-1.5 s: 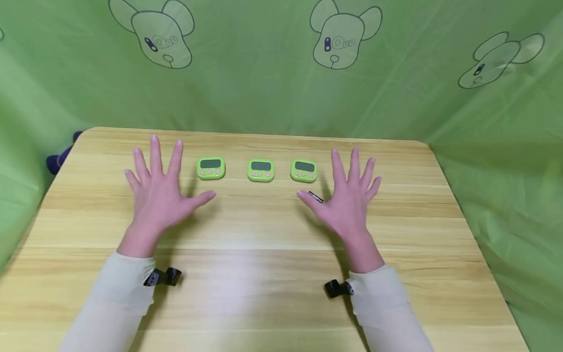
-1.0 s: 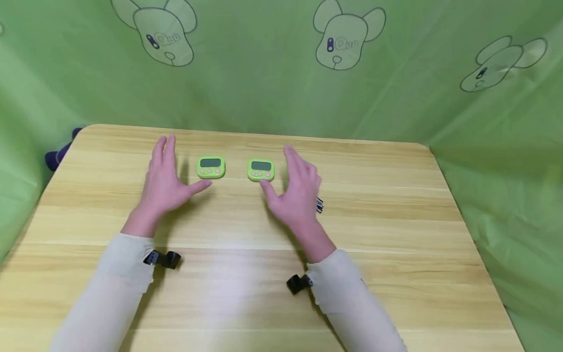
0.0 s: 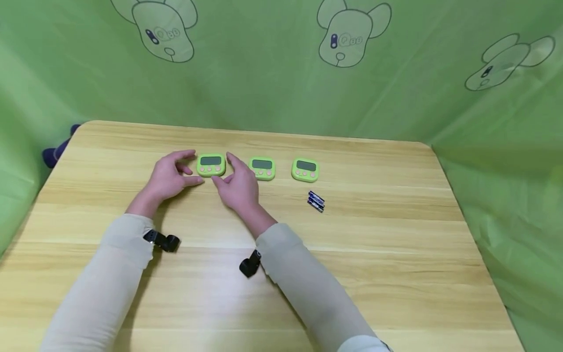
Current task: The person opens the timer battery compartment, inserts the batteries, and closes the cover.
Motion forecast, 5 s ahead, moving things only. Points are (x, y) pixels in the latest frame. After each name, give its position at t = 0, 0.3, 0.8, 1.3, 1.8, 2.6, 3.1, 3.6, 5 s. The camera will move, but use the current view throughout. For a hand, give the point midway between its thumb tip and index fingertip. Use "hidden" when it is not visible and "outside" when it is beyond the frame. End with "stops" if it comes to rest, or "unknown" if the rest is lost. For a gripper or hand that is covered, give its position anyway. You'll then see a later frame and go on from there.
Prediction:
green digital timer: (211, 165) (211, 164) (209, 171) (213, 180) (231, 190) (263, 198) (263, 194) (259, 198) (259, 200)
left hand: (214, 165) (218, 165) (216, 171) (219, 180) (237, 191) (271, 199) (265, 191) stops
right hand: (235, 164) (233, 165) (231, 172) (237, 181) (254, 193) (286, 207) (285, 203) (287, 204) (282, 197)

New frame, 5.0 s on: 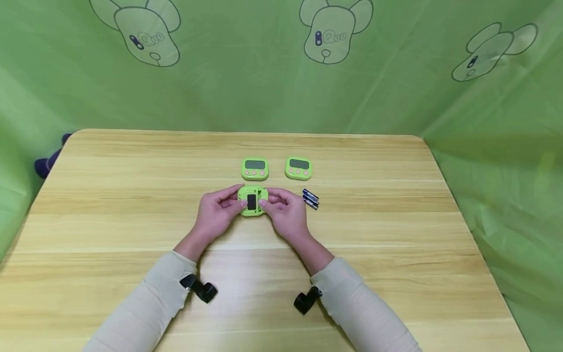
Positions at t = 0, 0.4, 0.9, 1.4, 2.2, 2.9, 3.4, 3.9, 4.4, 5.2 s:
green battery cover: (265, 200) (265, 199) (273, 199) (276, 200) (276, 203) (276, 203) (276, 203) (276, 203) hidden hidden
dark blue AAA battery: (311, 203) (311, 203) (311, 203) (311, 203) (311, 203) (301, 206) (294, 205) (281, 201) (260, 200) (258, 199)
right hand: (276, 197) (277, 196) (287, 200) (293, 200) (316, 204) (314, 208) (303, 204) (290, 201) (275, 205) (273, 198)

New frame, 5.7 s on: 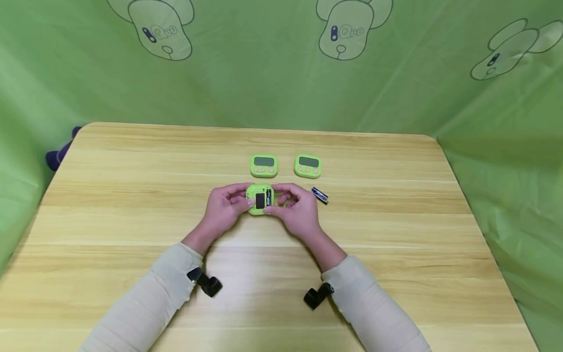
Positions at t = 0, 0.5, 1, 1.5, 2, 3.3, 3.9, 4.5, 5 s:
green digital timer: (259, 199) (259, 198) (259, 198) (259, 198) (258, 196) (258, 199) (257, 196) (258, 192) (252, 188)
green battery cover: hidden hidden hidden hidden (283, 202) (268, 199) (267, 195) (267, 190) hidden
left hand: (267, 194) (267, 194) (267, 192) (267, 192) (266, 191) (267, 193) (265, 191) (260, 187) (253, 189)
right hand: (283, 198) (283, 196) (284, 196) (287, 196) (299, 201) (284, 196) (279, 197) (279, 197) (275, 192)

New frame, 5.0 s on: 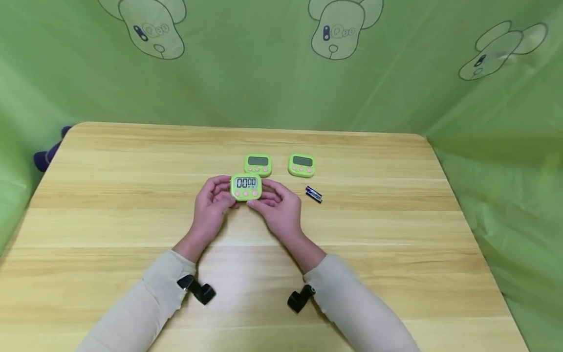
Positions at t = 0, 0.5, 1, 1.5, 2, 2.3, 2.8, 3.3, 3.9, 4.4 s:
green digital timer: (246, 187) (223, 174) (211, 166) stops
left hand: (247, 188) (226, 176) (214, 167) (214, 165) (213, 166) (211, 168) (234, 185) (257, 176) (262, 168) (259, 174)
right hand: (269, 190) (247, 179) (235, 170) (236, 167) (237, 167) (239, 175) (263, 188) (282, 177) (280, 169) (280, 176)

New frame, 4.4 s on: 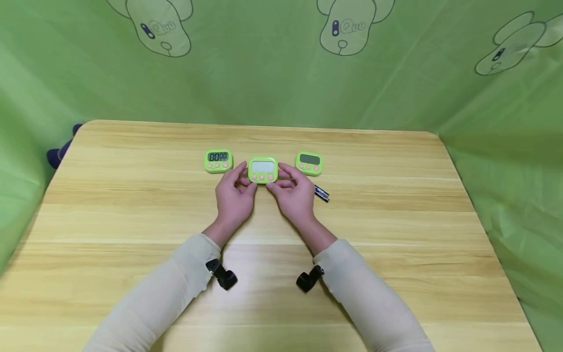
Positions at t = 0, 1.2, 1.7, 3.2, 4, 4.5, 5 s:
green digital timer: (263, 170) (257, 185) stops
green battery cover: hidden (267, 186) (268, 187) (277, 193) stops
dark blue AAA battery: (321, 196) (321, 196) (321, 196) (321, 196) (321, 196) (316, 201) (302, 198)
right hand: (286, 174) (286, 181) (281, 185) (292, 194) (330, 199) (328, 200) (314, 198)

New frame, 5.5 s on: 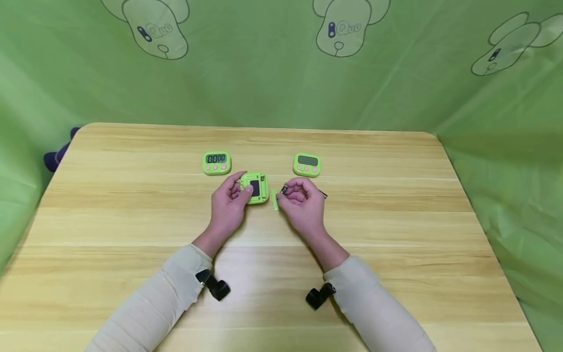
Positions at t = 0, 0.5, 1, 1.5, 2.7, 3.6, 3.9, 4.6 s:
green battery cover: (274, 201) (274, 201) (274, 201) (274, 201) (276, 198) (266, 189) stops
dark blue AAA battery: (285, 190) (266, 188) (262, 186) (265, 190) (263, 187) hidden hidden hidden
right hand: (296, 192) (282, 192) (278, 193) (280, 189) (290, 195) (282, 186) (281, 190) (279, 191)

